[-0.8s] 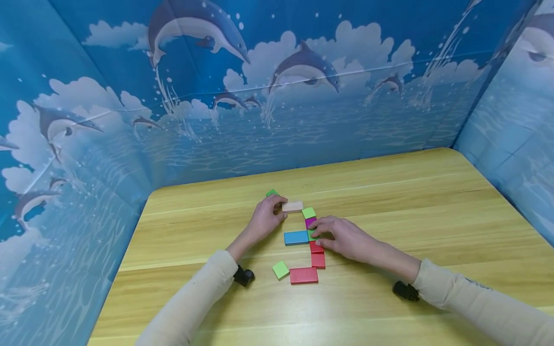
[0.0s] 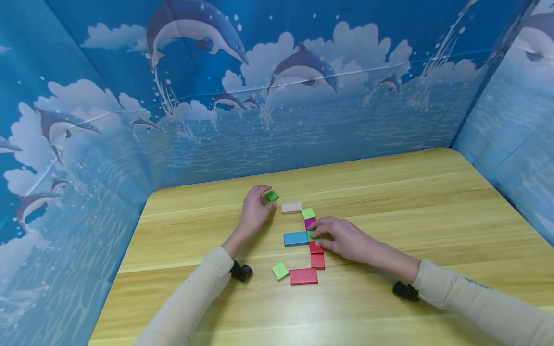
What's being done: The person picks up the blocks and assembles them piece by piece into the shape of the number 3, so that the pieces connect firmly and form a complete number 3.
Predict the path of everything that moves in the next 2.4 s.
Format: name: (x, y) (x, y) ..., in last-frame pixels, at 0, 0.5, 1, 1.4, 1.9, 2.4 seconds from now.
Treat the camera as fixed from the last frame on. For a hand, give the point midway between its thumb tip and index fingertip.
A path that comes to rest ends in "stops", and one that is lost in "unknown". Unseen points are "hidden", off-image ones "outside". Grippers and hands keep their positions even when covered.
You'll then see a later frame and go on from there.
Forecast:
green square block: (272, 196) (273, 197) (272, 200) (269, 202) (270, 209) hidden
left hand: (282, 196) (282, 197) (281, 201) (279, 202) (279, 209) unknown

